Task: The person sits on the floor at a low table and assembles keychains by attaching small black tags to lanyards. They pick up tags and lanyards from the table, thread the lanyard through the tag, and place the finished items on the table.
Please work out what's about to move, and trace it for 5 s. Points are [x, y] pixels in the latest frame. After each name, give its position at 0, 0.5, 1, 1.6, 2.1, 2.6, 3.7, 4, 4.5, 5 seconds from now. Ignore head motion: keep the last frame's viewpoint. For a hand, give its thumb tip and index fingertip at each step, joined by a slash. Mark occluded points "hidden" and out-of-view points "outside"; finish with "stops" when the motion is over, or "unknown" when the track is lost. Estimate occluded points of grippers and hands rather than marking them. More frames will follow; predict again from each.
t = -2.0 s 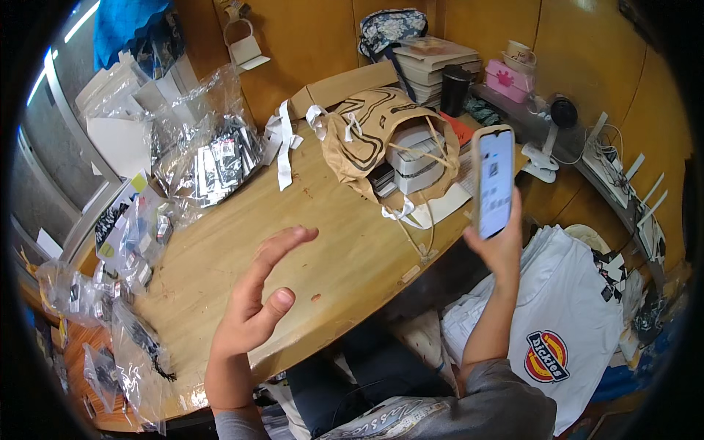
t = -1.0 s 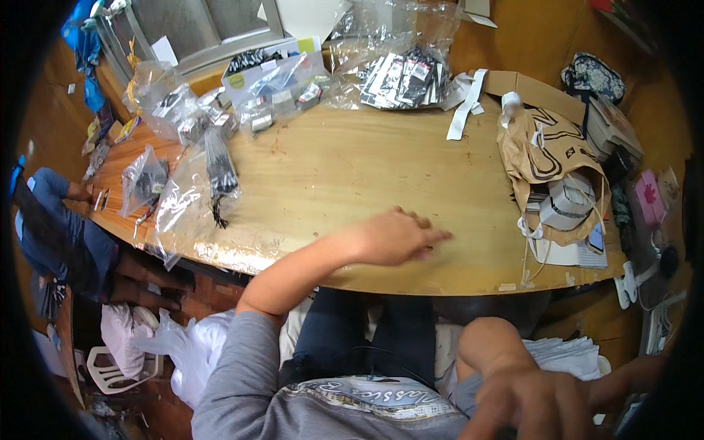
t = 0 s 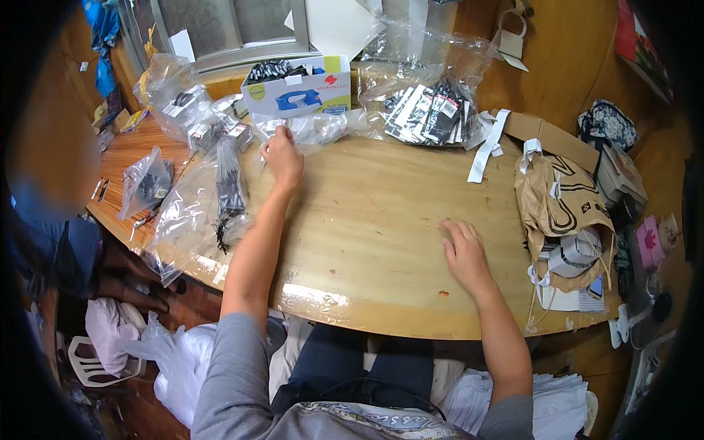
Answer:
clear plastic bag of tag bundles: [310, 130] [310, 164] [308, 170] [314, 170] [303, 163] stops
stack of small barcode tags: hidden [334, 185] [326, 187] [396, 202] [406, 227] [406, 225] [416, 234] [402, 232] [416, 236] [413, 237]
left hand: [288, 147]/[290, 136] [265, 144]/[270, 137] [305, 155]/[305, 149] [315, 160]/[305, 144] [396, 227]/[398, 209] [397, 224]/[400, 200] [142, 167]/[135, 170] [163, 177]/[166, 176] [166, 179]/[164, 178] [165, 183]/[161, 176]
right hand: [447, 242]/[444, 226] [362, 179]/[349, 168] [315, 189]/[333, 172] [394, 215]/[404, 193] [416, 239]/[413, 211] [405, 225]/[405, 207] [424, 241]/[420, 209] [428, 241]/[422, 209] [427, 236]/[420, 205] [419, 237]/[415, 206]

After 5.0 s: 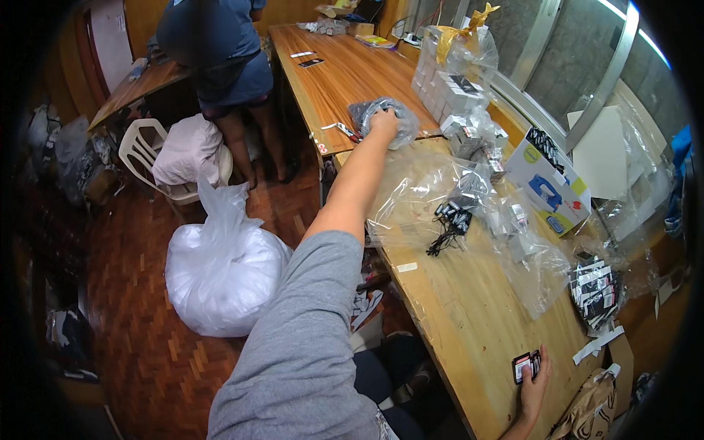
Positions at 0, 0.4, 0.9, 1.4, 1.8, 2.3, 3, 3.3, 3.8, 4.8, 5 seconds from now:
clear plastic bag of black lanyards: [382, 121] [382, 122] [392, 95] [555, 194] [526, 313] [528, 317] [518, 314] [514, 313] [526, 320] stops
bunch of black lanyards: hidden hidden hidden hidden hidden [569, 329] [571, 316] [564, 316] [596, 324] [634, 329] [633, 325]
left hand: [391, 125]/[390, 115] [389, 127]/[391, 124] [395, 76]/[397, 62] [566, 164]/[571, 145] [546, 298]/[554, 291] [548, 300]/[555, 292] [577, 300]/[589, 273] [559, 297]/[580, 239] [528, 337]/[547, 283] [546, 321]/[554, 298] [540, 316]/[544, 302]
right hand: [525, 368]/[543, 347] [524, 369]/[542, 349] [523, 366]/[539, 349] [568, 364]/[588, 345] [563, 349]/[568, 332] [574, 332]/[572, 322] [545, 291]/[571, 268] [558, 300]/[562, 288] [604, 299]/[602, 281] unknown

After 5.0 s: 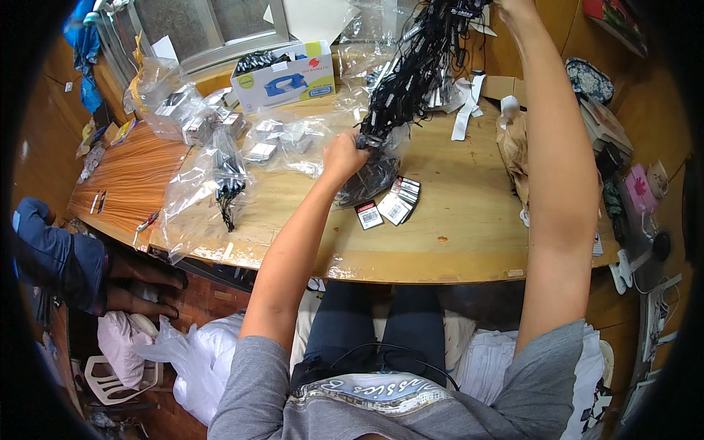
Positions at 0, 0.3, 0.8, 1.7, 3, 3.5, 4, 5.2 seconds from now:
clear plastic bag of black lanyards: [368, 173] [343, 172] [324, 173] [318, 169] [320, 169] [315, 188] [316, 195] [313, 147]
bunch of black lanyards: [418, 64] [440, 76] [419, 152] [451, 155] [472, 155] stops
left hand: [367, 154]/[360, 142] [333, 149]/[328, 142] [314, 153]/[305, 140] [320, 122]/[323, 109] [304, 139]/[303, 133] [305, 139]/[300, 125] [304, 157]/[306, 147] [305, 38]/[306, 39]
right hand: outside [532, 10]/outside [480, 133]/[468, 116] [503, 141]/[496, 138] [348, 120]/[340, 112] [330, 148]/[315, 145] [332, 172]/[311, 170] [369, 59]/[348, 50]

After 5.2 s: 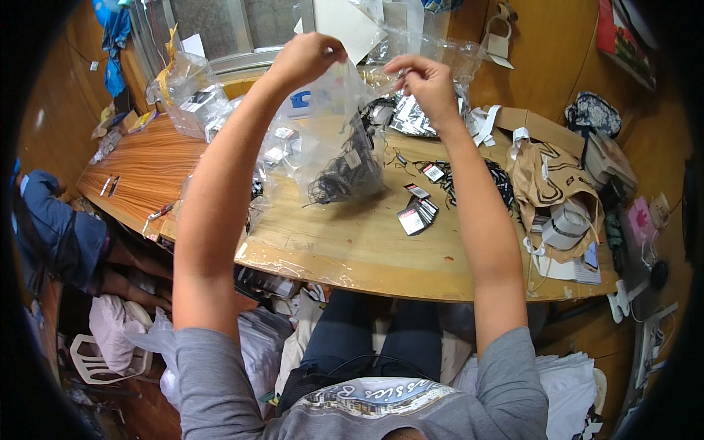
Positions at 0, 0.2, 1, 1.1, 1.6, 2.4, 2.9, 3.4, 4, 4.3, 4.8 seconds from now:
clear plastic bag of black lanyards: [343, 159] [341, 154] [308, 115] [291, 106] [156, 128] [144, 177] [157, 178] stops
left hand: [340, 57]/[340, 58] [336, 46]/[339, 48] [285, 3]/[286, 13] outside/[261, 5] [123, 58]/[125, 60] [131, 171]/[129, 173] [315, 200]/[322, 172] [424, 248]/[443, 231] [513, 206]/[521, 199] [521, 203]/[529, 192] [523, 206]/[537, 199]
right hand: [397, 84]/[379, 74] [375, 128]/[369, 81] [436, 147]/[438, 142] [433, 169]/[439, 158] [441, 161]/[443, 158] [436, 197]/[431, 186] [535, 249]/[536, 243] [552, 214]/[584, 203] [533, 225]/[536, 209] [531, 219]/[530, 202] [539, 229]/[538, 213]

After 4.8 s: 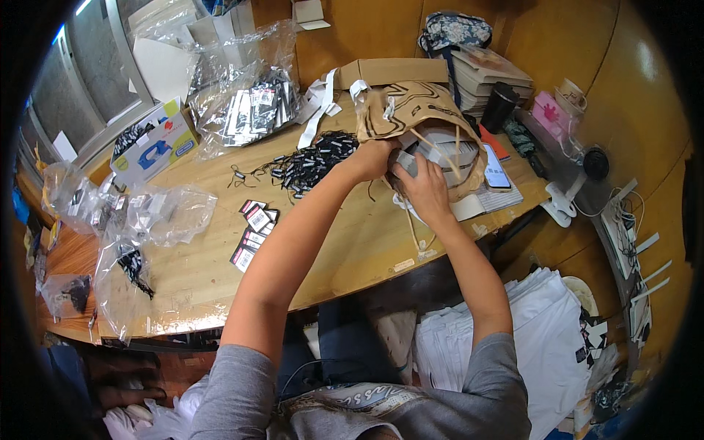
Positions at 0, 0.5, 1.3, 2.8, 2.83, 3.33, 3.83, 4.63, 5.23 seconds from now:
stack of small barcode tags: [253, 236] [253, 236] [253, 236] [270, 227] [270, 227] [274, 222] [274, 222] [269, 223] [267, 237]
stack of black Dickies tags: [405, 163] [334, 209] [230, 194] [219, 258] [219, 258] [219, 256] [200, 254] [232, 257] [232, 257]
stack of narrow white label tags: hidden hidden [213, 214] [193, 257] [193, 257] [228, 228] [172, 284] [202, 269] [202, 269]
thin rubber band: hidden hidden [264, 246] [355, 208] stops
left hand: [383, 163]/[398, 148] [322, 191]/[329, 182] [209, 172]/[215, 174] [192, 259]/[200, 238] [191, 259]/[199, 238] [229, 214]/[239, 204] [169, 274]/[179, 264] [201, 259]/[194, 233] [215, 251]/[197, 229]
right hand: [410, 180]/[400, 165] [343, 243]/[338, 224] [281, 233]/[274, 229] [269, 236]/[263, 216] [268, 234]/[263, 214] [290, 195]/[290, 181] [209, 256]/[208, 228] [276, 231]/[278, 208] [251, 242]/[232, 211]

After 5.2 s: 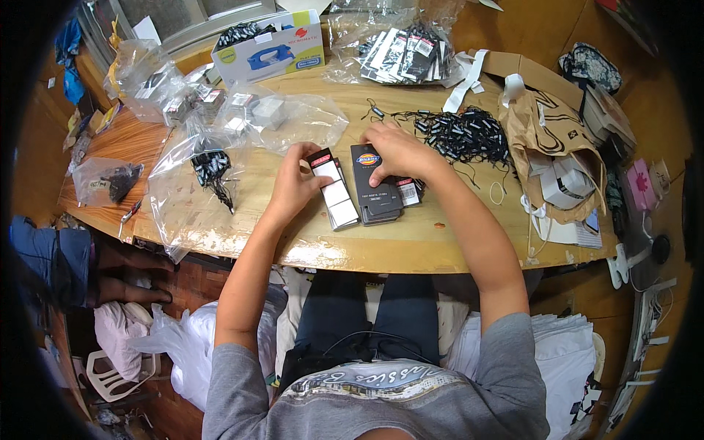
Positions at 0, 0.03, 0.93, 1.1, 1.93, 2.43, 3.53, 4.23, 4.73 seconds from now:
single black Dickies tag: [374, 179] [374, 178] [362, 145] [369, 136] [402, 154] [413, 168] [426, 180] [427, 184] [443, 181]
single narrow white label tag: [332, 187] [331, 186] [368, 187] [371, 182] [392, 198] [380, 197] hidden hidden hidden
single small barcode tag: hidden hidden [412, 159] [414, 155] [406, 145] [423, 165] [429, 169] [445, 175] hidden
single black lanyard: hidden hidden hidden hidden hidden [453, 134] [510, 154] [458, 173] [464, 175]
left hand: [332, 179]/[319, 148] [330, 174]/[317, 146] [345, 122]/[342, 119] [354, 112]/[352, 108] [400, 134]/[403, 113] [422, 148]/[431, 135] [422, 156]/[419, 150] [441, 172]/[428, 159] [453, 182]/[444, 171]
right hand: [378, 184]/[365, 144] [378, 184]/[365, 144] [419, 167]/[422, 153] [418, 166]/[421, 150] [424, 130]/[429, 125] [453, 139]/[454, 129] [526, 130]/[519, 120] [459, 176]/[460, 174] [469, 183]/[472, 182]

